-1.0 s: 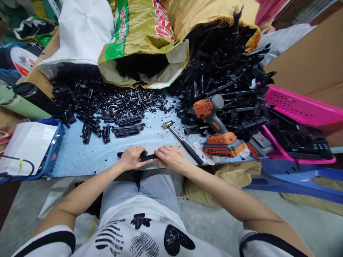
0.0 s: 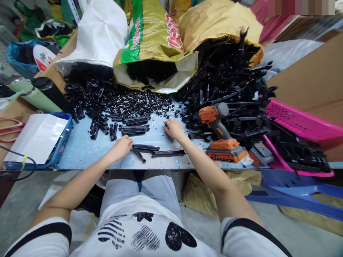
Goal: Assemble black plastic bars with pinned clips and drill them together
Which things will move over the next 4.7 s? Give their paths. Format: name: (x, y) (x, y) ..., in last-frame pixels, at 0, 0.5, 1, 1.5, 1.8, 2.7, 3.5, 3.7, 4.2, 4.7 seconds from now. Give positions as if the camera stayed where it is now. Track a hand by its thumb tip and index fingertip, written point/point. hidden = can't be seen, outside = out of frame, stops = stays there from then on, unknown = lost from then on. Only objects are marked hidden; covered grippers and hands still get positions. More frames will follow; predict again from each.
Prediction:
black plastic channel bar: (146, 148) (146, 148) (146, 148) (149, 148) (148, 148) (148, 149) (146, 162) (139, 144) (133, 139) (133, 139)
forked black plastic bar: (168, 153) (168, 153) (168, 153) (166, 151) (166, 152) (167, 151) (153, 164) (144, 144) (135, 136) (135, 136)
left hand: (132, 143)/(132, 146) (137, 146)/(136, 146) (135, 147)/(138, 145) (149, 152)/(153, 147) (155, 154)/(157, 147) (156, 157)/(155, 146) (143, 172)/(146, 150) (141, 147)/(142, 139) (103, 100)/(101, 97) (107, 92)/(105, 91)
right hand: (167, 126)/(166, 124) (161, 123)/(160, 123) (158, 143)/(162, 144) (156, 143)/(163, 142) (160, 145)/(162, 143) (163, 155)/(161, 147) (143, 140)/(139, 131) (147, 101)/(147, 98) (146, 80)/(148, 81) (162, 97)/(163, 93)

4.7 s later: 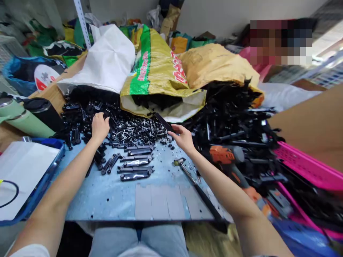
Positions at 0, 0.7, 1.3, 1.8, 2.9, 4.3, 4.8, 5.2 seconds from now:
black plastic channel bar: (165, 123) (166, 191) (168, 216) (152, 214) (154, 219) (144, 202) (146, 198) (146, 198)
short black plastic clip: hidden (145, 203) (158, 221) (140, 214) (143, 224) stops
forked black plastic bar: hidden hidden hidden hidden (158, 190) (168, 207) (172, 202) (172, 202)
left hand: (109, 120)/(106, 118) (145, 199)/(146, 192) (154, 213)/(157, 197) (137, 203)/(130, 187) (151, 183)/(148, 176) (163, 221)/(157, 202) (144, 142)/(145, 140) (134, 164)/(134, 161)
right hand: (168, 131)/(170, 126) (164, 194)/(164, 183) (161, 212)/(156, 189) (156, 179)/(154, 166) (178, 207)/(179, 199) (177, 221)/(180, 213) (169, 157)/(170, 154) (172, 159)/(171, 154)

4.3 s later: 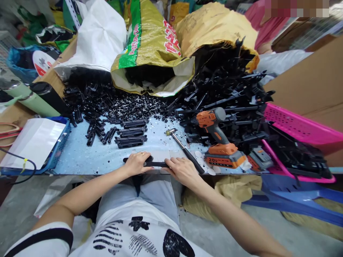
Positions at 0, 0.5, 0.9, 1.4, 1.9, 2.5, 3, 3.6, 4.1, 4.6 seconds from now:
small hammer with black grip: (185, 150) (185, 150) (185, 150) (185, 150) (185, 150) (185, 150) (185, 150) (185, 150) (174, 150) (183, 138)
black plastic channel bar: (138, 159) (141, 158) (141, 158) (141, 158) (141, 160) (140, 160) (138, 157) (136, 154) stops
forked black plastic bar: (160, 164) (164, 161) (164, 161) (164, 161) (163, 160) (160, 165) (162, 158) (154, 155) (154, 156) (151, 155)
left hand: (153, 169)/(149, 159) (138, 115)/(139, 113) (128, 130)/(129, 129) (125, 156)/(126, 154) (143, 166)/(143, 155) (144, 154)/(139, 158) (141, 151)/(135, 156) (137, 153)/(132, 155) (133, 160)/(138, 153) (139, 155)/(132, 153)
right hand: (163, 167)/(168, 164) (160, 125)/(161, 124) (164, 128)/(163, 125) (157, 150)/(157, 149) (153, 162)/(151, 159) (157, 170)/(164, 164) (145, 164)/(146, 153) (156, 155)/(161, 150) (173, 161)/(172, 161) (153, 155)/(159, 148)

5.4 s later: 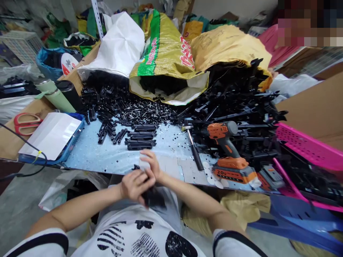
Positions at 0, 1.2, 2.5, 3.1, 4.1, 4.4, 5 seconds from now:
black plastic channel bar: (147, 188) (143, 144) (138, 152) stops
forked black plastic bar: (154, 196) (146, 140) (140, 149) stops
black plastic channel bar: hidden (164, 94) (174, 161) (177, 160) (161, 170) (157, 165) (147, 165)
short black plastic clip: hidden hidden (148, 152) (165, 157) hidden hidden hidden
forked black plastic bar: hidden hidden hidden hidden hidden (305, 114) (168, 174)
left hand: (149, 207)/(154, 179) (144, 139)/(143, 130) (151, 154)/(149, 155) (162, 160)/(165, 151) (153, 166)/(159, 162) (150, 163)/(153, 157) (160, 173)/(157, 161)
right hand: (144, 165)/(137, 156) (168, 92)/(167, 93) (167, 155)/(165, 147) (167, 163)/(166, 148) (260, 124)/(252, 125) (274, 121)/(276, 118) (165, 176)/(168, 172)

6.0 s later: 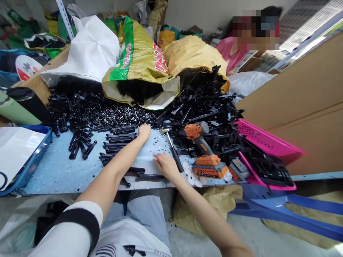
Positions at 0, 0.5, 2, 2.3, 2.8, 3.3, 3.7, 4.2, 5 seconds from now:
small hammer with black grip: (173, 148) (173, 148) (173, 148) (173, 148) (171, 144) (158, 183) (164, 172) (172, 154) (172, 154)
black plastic channel bar: (134, 171) (134, 171) (128, 169) (130, 170) (124, 169) (125, 169) (126, 168) (127, 168) (131, 213)
short black plastic clip: (125, 181) (125, 181) (118, 182) hidden hidden hidden hidden hidden hidden
forked black plastic bar: (152, 178) (152, 178) (151, 177) (151, 175) (149, 168) (149, 168) (149, 169) (146, 169) (140, 217)
left hand: (150, 127)/(149, 127) (119, 156)/(115, 160) (118, 165)/(113, 170) (140, 180)/(139, 168) (133, 176)/(134, 166) (133, 176)/(133, 166) (133, 176)/(134, 166) (132, 177)/(131, 164) (116, 236)/(131, 200)
right hand: (155, 157)/(155, 156) (153, 136)/(151, 135) (144, 178)/(142, 167) (145, 179)/(142, 168) (173, 146)/(173, 147) (160, 188)/(163, 194) (159, 184)/(160, 190) (149, 168)/(155, 159) (131, 189)/(124, 176)

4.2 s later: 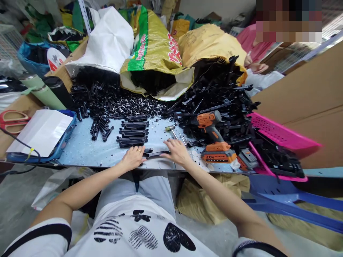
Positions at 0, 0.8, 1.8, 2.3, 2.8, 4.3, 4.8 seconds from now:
orange cordless drill: (214, 136) (214, 136) (215, 134) (213, 133) (212, 134) (214, 135) (176, 100)
black plastic channel bar: (140, 152) (147, 184) (126, 154) stops
forked black plastic bar: (158, 153) (155, 187) (130, 152) stops
left hand: (146, 158)/(145, 147) (143, 189)/(151, 168) (147, 128)/(141, 119) (146, 127)/(141, 119) (145, 127)/(141, 119) (149, 129)/(142, 122) (154, 129)/(146, 120)
right hand: (162, 151)/(167, 145) (150, 162)/(143, 153) (201, 126)/(203, 127) (200, 127)/(202, 127) (200, 127)/(201, 126) (200, 128)/(202, 127) (162, 109)/(164, 106)

